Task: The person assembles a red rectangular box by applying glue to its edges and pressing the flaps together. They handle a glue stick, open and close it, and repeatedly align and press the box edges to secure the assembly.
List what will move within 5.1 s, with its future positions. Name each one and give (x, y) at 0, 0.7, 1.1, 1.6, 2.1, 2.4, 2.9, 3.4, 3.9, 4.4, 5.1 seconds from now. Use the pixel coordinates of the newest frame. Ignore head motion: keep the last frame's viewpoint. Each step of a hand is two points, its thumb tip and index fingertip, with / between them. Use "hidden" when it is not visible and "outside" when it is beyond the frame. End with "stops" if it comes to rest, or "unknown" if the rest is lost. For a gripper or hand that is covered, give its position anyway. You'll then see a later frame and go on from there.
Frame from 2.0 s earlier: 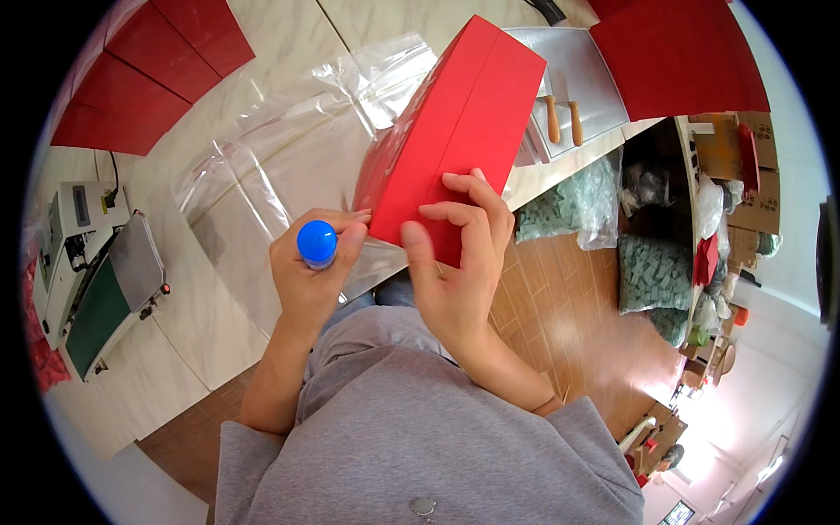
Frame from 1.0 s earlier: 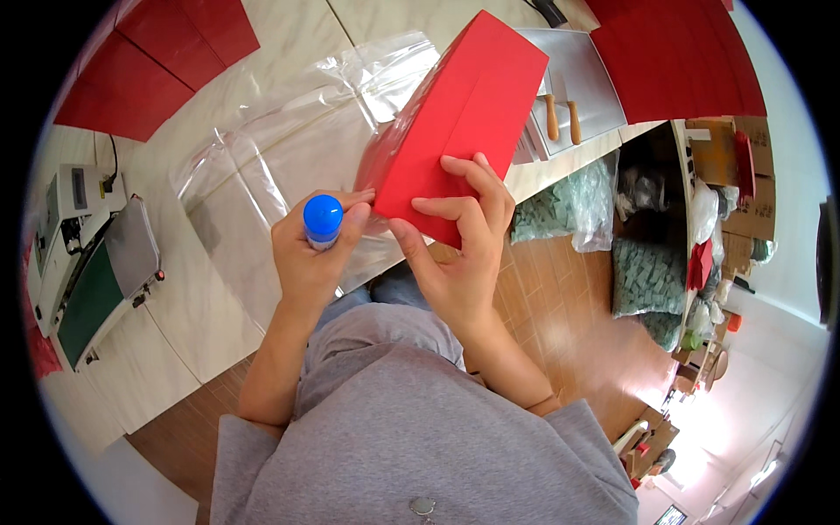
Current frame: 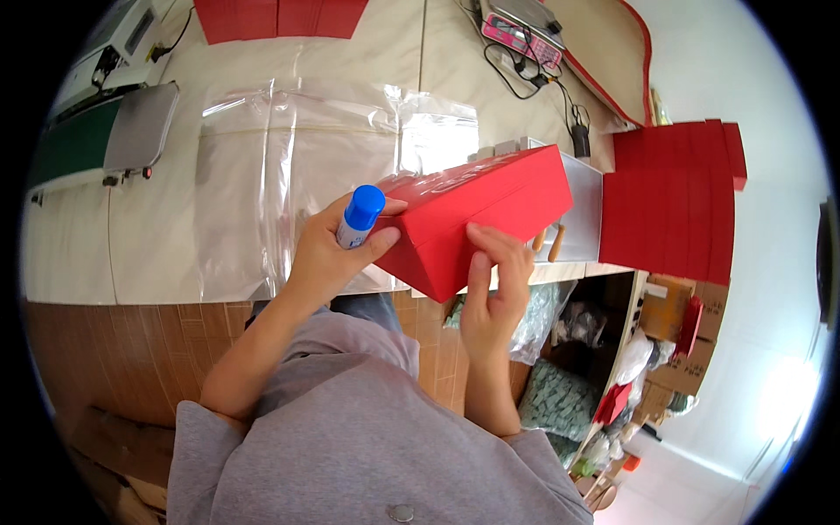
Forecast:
glue stick with blue cap: (358, 219) (355, 234) (355, 230) (355, 222) (358, 221) (355, 219) (359, 208) (304, 242) (297, 299) (264, 329) (321, 388)
left hand: (395, 233)/(395, 206) (410, 244)/(399, 198) (411, 242)/(399, 198) (399, 228)/(398, 202) (404, 228)/(401, 204) (398, 223)/(397, 200) (400, 210)/(400, 208) (326, 230)/(336, 226) (320, 292)/(324, 287) (283, 336)/(284, 335) (316, 411)/(316, 395)
right hand: (473, 260)/(470, 234) (459, 215)/(449, 180) stops

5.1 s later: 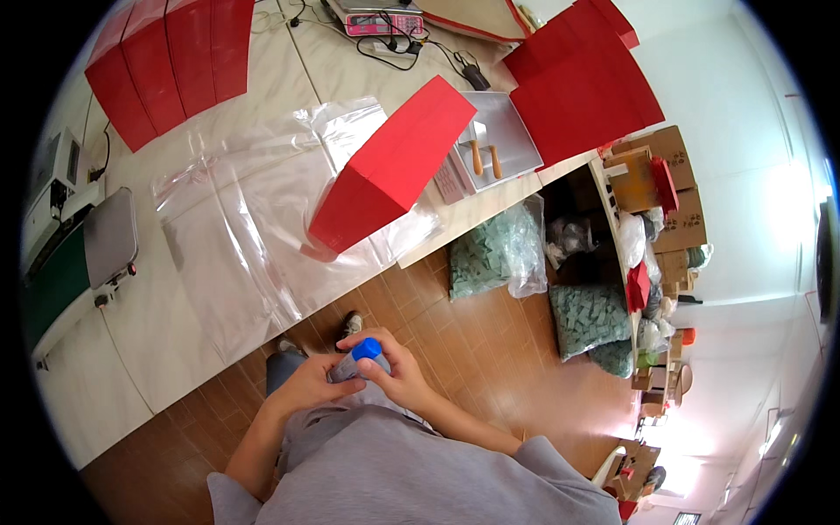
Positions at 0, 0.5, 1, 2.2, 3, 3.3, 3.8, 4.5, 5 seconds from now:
glue stick with blue cap: (357, 360) (381, 349) (374, 330) (466, 383) (473, 381) (482, 361) (469, 330) (451, 319) (457, 308)
left hand: (364, 385)/(359, 376) (391, 371)/(383, 354) (380, 346)/(370, 324) (345, 460)/(335, 418) (352, 452)/(348, 413) (383, 444)/(376, 405) (374, 424)/(362, 380) (338, 402)/(336, 362) (353, 398)/(346, 357)
right hand: (359, 364)/(351, 342) (395, 346)/(377, 334) (373, 326)/(366, 318) (461, 408)/(442, 398) (473, 402)/(465, 391) (484, 379)/(471, 372) (475, 351)/(459, 344) (457, 336)/(442, 328) (463, 324)/(448, 314)

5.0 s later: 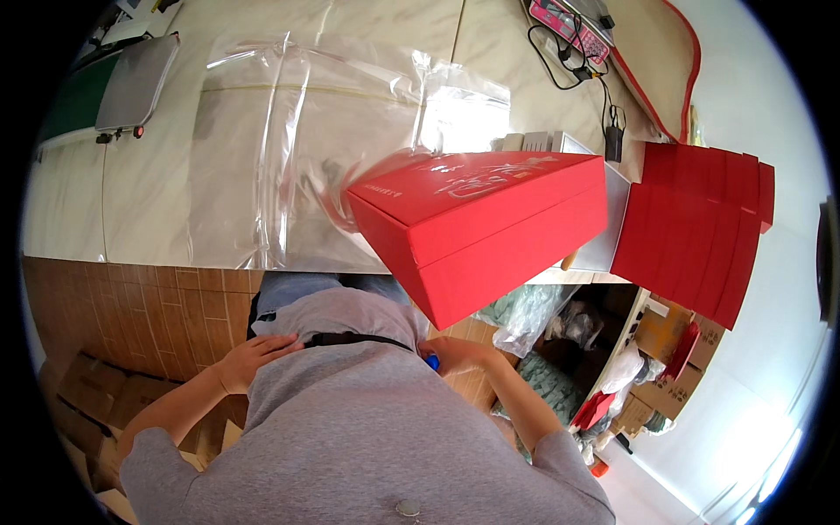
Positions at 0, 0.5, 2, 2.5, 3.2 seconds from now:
glue stick with blue cap: (433, 362) (435, 357) (438, 356) (437, 357) (554, 280)
left hand: (284, 383)/(301, 347) (288, 384)/(304, 346) (289, 386)/(305, 343) (289, 383)/(305, 347) (406, 241)/(421, 193)
right hand: (427, 382)/(421, 360) (431, 378)/(424, 357) (435, 375)/(426, 358) (432, 379)/(425, 358) (570, 244)/(605, 232)

